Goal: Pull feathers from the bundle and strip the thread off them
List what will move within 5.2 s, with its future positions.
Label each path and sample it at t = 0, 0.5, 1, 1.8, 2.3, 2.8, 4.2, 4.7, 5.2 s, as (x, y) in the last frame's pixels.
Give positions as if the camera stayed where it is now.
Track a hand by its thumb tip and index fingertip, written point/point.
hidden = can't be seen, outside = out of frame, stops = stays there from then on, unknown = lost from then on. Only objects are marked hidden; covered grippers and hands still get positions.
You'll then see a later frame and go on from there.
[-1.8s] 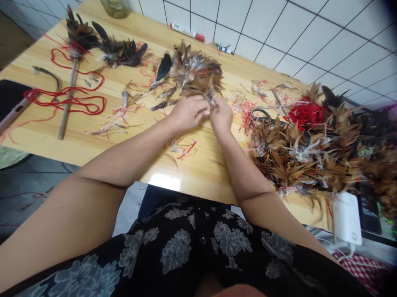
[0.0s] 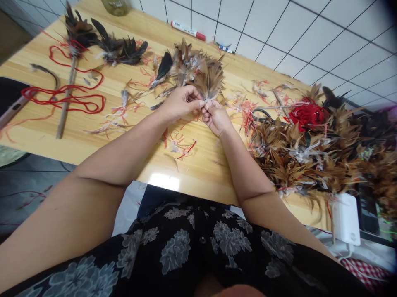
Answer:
brown feather bundle: (209, 83) (208, 81) (210, 86) (207, 81) (205, 85) (197, 85) (208, 86) stops
left hand: (211, 103)/(198, 103) (206, 97)/(196, 99) (206, 91)/(197, 91) (200, 102)/(193, 101) (206, 107)/(204, 110) (201, 95)/(192, 97) (203, 101)/(201, 100) (202, 102)/(201, 101) (198, 113)/(203, 108)
right hand: (203, 101)/(207, 105) (202, 96)/(207, 105) (202, 99)/(204, 109) (204, 93)/(207, 105) (206, 105)/(203, 110) (197, 99)/(204, 108) (197, 104)/(203, 107) (196, 107)/(201, 106) (197, 111)/(201, 107)

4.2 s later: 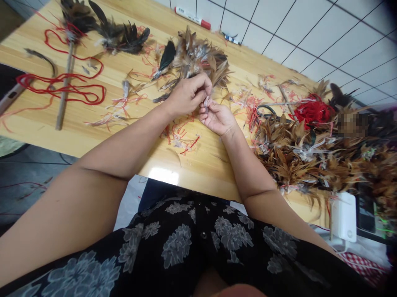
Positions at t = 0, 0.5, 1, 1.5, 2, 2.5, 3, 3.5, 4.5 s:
left hand: (207, 95)/(205, 94) (206, 96)/(205, 95) (202, 108)/(207, 102) (208, 102)/(205, 99) (209, 95)/(207, 92) (209, 99)/(206, 96) (212, 97)/(210, 91) (213, 91)/(207, 92) (212, 90)/(203, 90)

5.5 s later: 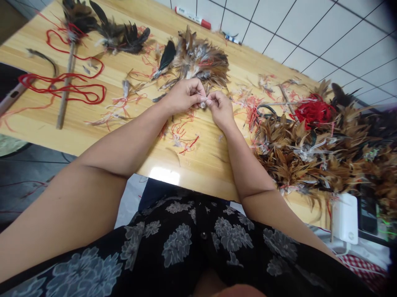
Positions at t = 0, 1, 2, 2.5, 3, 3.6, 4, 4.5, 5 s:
left hand: (207, 101)/(200, 97) (207, 99)/(199, 96) (206, 95)/(196, 93) (207, 92)/(196, 90) (206, 95)/(198, 91) (215, 93)/(200, 93) (215, 86)/(197, 87) (213, 82)/(197, 83) (215, 85)/(202, 87)
right hand: (200, 97)/(203, 102) (200, 102)/(202, 107) (207, 106)/(208, 110) (208, 96)/(209, 104) (201, 97)/(204, 95) (207, 85)/(210, 102) (207, 93)/(212, 107) (201, 94)/(214, 109) (203, 82)/(213, 98)

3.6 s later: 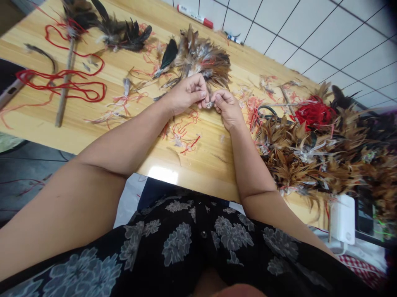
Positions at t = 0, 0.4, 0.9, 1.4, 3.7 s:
brown feather bundle: (206, 86) (207, 86) (209, 84) (211, 81) (292, 164)
left hand: (216, 93)/(202, 93) (217, 87)/(199, 87) (215, 82)/(199, 83) (217, 85)/(204, 87) (197, 85)/(197, 85)
right hand: (209, 85)/(211, 102) (209, 93)/(214, 107) (203, 94)/(215, 109) (205, 82)/(214, 98) (309, 176)/(310, 180)

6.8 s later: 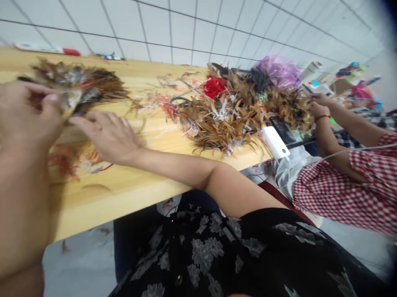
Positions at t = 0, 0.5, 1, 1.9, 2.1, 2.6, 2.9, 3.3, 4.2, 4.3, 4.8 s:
small dark feather: hidden (45, 136) (45, 136) (81, 121) (87, 122) (95, 122) (105, 119) (106, 114) (83, 109) (94, 106) (96, 105)
right hand: (100, 130)/(66, 123) (106, 136)/(84, 131) (110, 132)/(104, 136) (88, 131)/(95, 121) (94, 134)/(97, 124) (80, 131)/(99, 133) (82, 113)/(104, 127) unknown

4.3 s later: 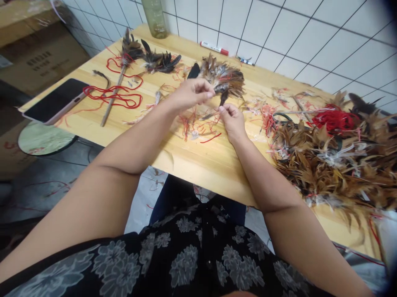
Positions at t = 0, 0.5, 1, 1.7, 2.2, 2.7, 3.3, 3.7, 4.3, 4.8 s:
small dark feather: (223, 98) (225, 98) (223, 98) (220, 102) (218, 100) (219, 101) (217, 98) (212, 100) (213, 102) (210, 112)
thin pale thread: hidden hidden hidden hidden hidden (204, 88) (174, 118) (169, 105) (197, 112) (193, 103)
left hand: (215, 100)/(208, 95) (198, 117)/(198, 116) (213, 105)/(212, 98) (216, 112)/(214, 107) (219, 112)/(212, 106) (196, 77)/(199, 76) (153, 118)/(152, 117) (163, 103)/(157, 101) (218, 97)/(203, 97) (200, 84)/(188, 87)
right hand: (214, 100)/(217, 111) (217, 98)/(218, 110) (214, 100)/(217, 112) (211, 104)/(217, 116) (213, 105)/(213, 112) (210, 104)/(216, 114) (212, 101)/(212, 112) (206, 102)/(210, 113) (202, 106)/(208, 113) (203, 116)/(210, 124)

